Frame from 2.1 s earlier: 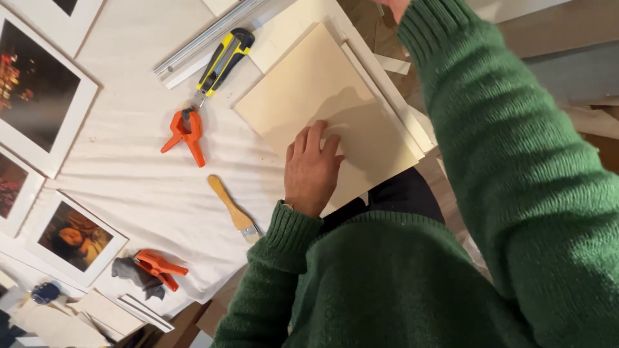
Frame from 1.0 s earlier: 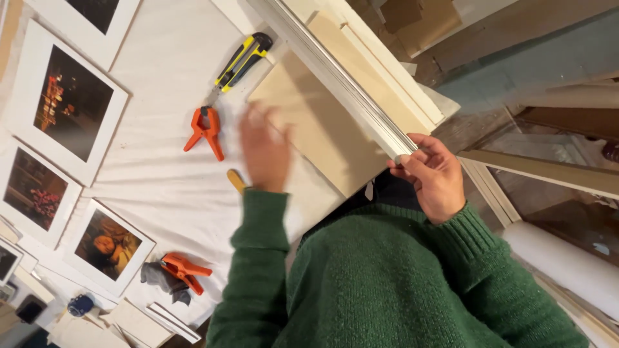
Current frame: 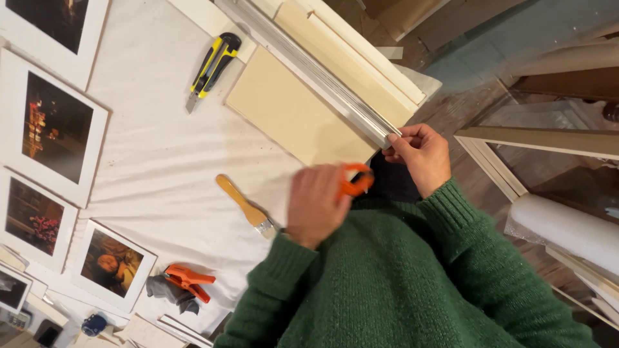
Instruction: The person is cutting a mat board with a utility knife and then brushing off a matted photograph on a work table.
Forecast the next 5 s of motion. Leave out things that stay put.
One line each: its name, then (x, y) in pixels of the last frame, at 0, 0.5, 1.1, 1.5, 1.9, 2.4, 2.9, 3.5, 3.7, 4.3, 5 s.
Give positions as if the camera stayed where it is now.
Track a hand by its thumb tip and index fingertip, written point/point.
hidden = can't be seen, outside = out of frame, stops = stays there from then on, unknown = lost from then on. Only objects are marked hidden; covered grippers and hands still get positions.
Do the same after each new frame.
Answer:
long metal ruler: (305, 70) (304, 65) (302, 66) (299, 65) (299, 65) (299, 65) (300, 68) (302, 57) (303, 56) (301, 52) (311, 47)
yellow and black utility knife: (213, 68) (213, 68) (213, 68) (205, 64) (231, 78) (398, 135) (426, 122) (431, 121) (430, 122) (445, 126) (435, 139)
orange spring clamp: (352, 181) (257, 145) (236, 164) stops
left hand: (341, 192)/(335, 165) (279, 146)/(257, 121) (311, 122)/(298, 82) (203, 94)/(188, 66) (217, 93)/(213, 75) (338, 112)/(340, 90) (314, 77)/(303, 67) (323, 79)/(308, 58) (324, 81)/(307, 54) (336, 87)/(304, 54) (367, 112)/(334, 71)
right hand: (394, 135)/(397, 136) (391, 136)/(396, 137) (397, 131)/(401, 130) (420, 154)/(424, 146) (405, 162)/(406, 148) (387, 157)/(401, 137) (391, 138)/(403, 135) (396, 135)/(408, 136) (395, 136)/(408, 137) (440, 137)/(446, 128) (439, 158)/(436, 128)

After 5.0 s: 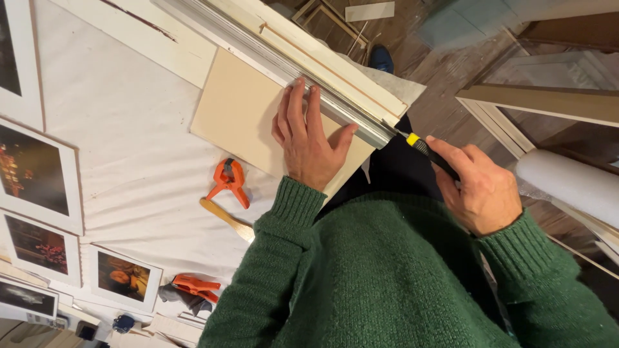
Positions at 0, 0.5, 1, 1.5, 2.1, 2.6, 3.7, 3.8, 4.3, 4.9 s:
long metal ruler: (280, 64) (274, 63) (277, 67) (261, 64) (262, 70) (270, 75) (274, 75) (274, 75) (272, 74) (267, 65)
yellow and black utility knife: (430, 155) (429, 148) (420, 113) (300, 72) (299, 71) (301, 68) (295, 70) (294, 71) (344, 90) (404, 152)
left hand: (354, 123)/(311, 85) (363, 128)/(312, 85) (361, 126)/(313, 90) (349, 121)/(311, 87) (355, 124)/(312, 90) (310, 102)/(251, 70) (304, 108)/(266, 70) (307, 108)/(267, 70) (321, 107)/(266, 68) (324, 103)/(267, 63)
right hand: (437, 170)/(431, 139) (445, 165)/(430, 130) (428, 133)/(420, 98) (322, 90)/(309, 51) (321, 85)/(307, 48) (323, 83)/(310, 49) (318, 84)/(305, 51) (318, 84)/(304, 51) (366, 110)/(352, 73) (416, 168)/(407, 136)

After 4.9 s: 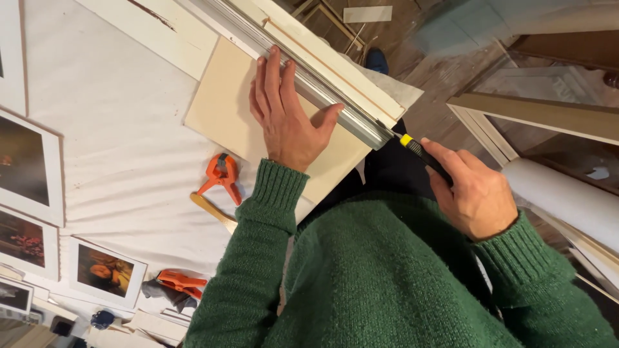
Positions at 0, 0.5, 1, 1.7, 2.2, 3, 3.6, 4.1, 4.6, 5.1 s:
long metal ruler: (288, 63) (288, 62) (288, 63) (294, 75) (285, 72) (296, 73) (296, 79) (265, 59) (266, 58) (271, 52)
yellow and black utility knife: (423, 156) (425, 151) (425, 150) (375, 107) (308, 68) (311, 65) (418, 80) (349, 100) (289, 64) (287, 60)
left hand: (340, 105)/(288, 61) (344, 111)/(290, 62) (346, 124)/(291, 63) (344, 111)/(286, 66) (341, 110)/(283, 64) (344, 110)/(286, 62) (352, 113)/(283, 66) (350, 113)/(270, 65) (360, 121)/(273, 56) (362, 114)/(277, 55)
right hand: (431, 172)/(425, 141) (438, 169)/(429, 136) (439, 168)/(426, 134) (384, 125)/(374, 87) (323, 88)/(309, 51) (328, 79)/(311, 45) (417, 100)/(425, 77) (364, 118)/(348, 86) (308, 80)/(281, 46) (306, 73)/(279, 44)

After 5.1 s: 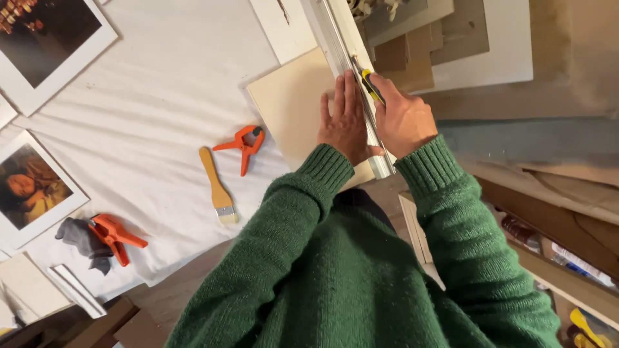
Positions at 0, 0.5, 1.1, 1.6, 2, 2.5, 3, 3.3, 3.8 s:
long metal ruler: (349, 77) (357, 99) (354, 96) (356, 91) (350, 83) (354, 93) (357, 98) (358, 99) (355, 91)
yellow and black utility knife: (372, 88) (383, 102) (464, 207) (409, 138) (369, 80) (374, 95) (428, 214) (408, 125) (370, 75)
right hand: (379, 104)/(375, 75) (389, 114)/(385, 92) (456, 217)/(462, 201) (407, 143)/(414, 145) (373, 94)/(375, 68) (377, 111)/(375, 88) (430, 222)/(427, 202) (408, 140)/(410, 117) (374, 86)/(372, 64)

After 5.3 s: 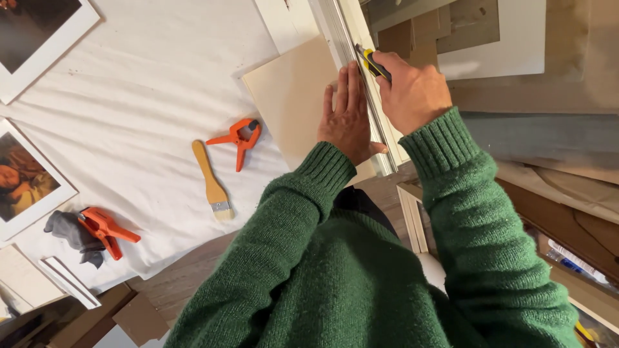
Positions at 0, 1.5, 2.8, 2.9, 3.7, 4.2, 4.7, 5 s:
long metal ruler: (355, 77) (354, 84) (355, 90) (354, 94) (355, 85) (352, 82) stops
yellow and black utility knife: (375, 66) (373, 67) (404, 129) (389, 104) (406, 172) (416, 143) (369, 65) (391, 130)
right hand: (377, 77)/(376, 53) (376, 79)/(376, 55) (404, 141)/(406, 119) (390, 114)/(391, 91) (410, 181)/(407, 160) (416, 156)/(417, 132) (373, 78)/(371, 53) (396, 141)/(393, 122)

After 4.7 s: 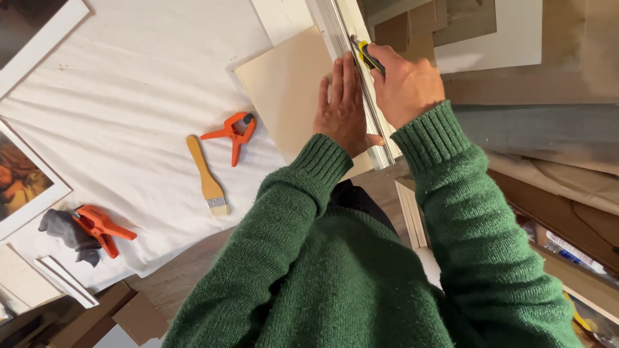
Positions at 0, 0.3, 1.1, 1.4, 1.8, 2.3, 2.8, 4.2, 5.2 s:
long metal ruler: (351, 73) (351, 72) (354, 78) (353, 73) (355, 74) (353, 79) (375, 82) (375, 82) (388, 61)
yellow and black utility knife: (369, 58) (393, 124) (396, 94) (371, 53) (392, 111) (448, 184) (412, 127) (430, 86) (422, 85)
left hand: (382, 143)/(355, 65) (385, 140)/(352, 62) (387, 142)/(351, 63) (383, 139)/(353, 60) (384, 136)/(351, 59) (382, 134)/(346, 59) (290, 162)/(266, 144) (299, 148)/(287, 133) (405, 112)/(385, 77)
right hand: (373, 72)/(372, 46) (398, 134)/(395, 116) (399, 105)/(399, 79) (375, 66)/(374, 40) (396, 124)/(393, 106) (433, 195)/(453, 176) (399, 142)/(418, 137) (414, 101)/(425, 96) (406, 102)/(420, 100)

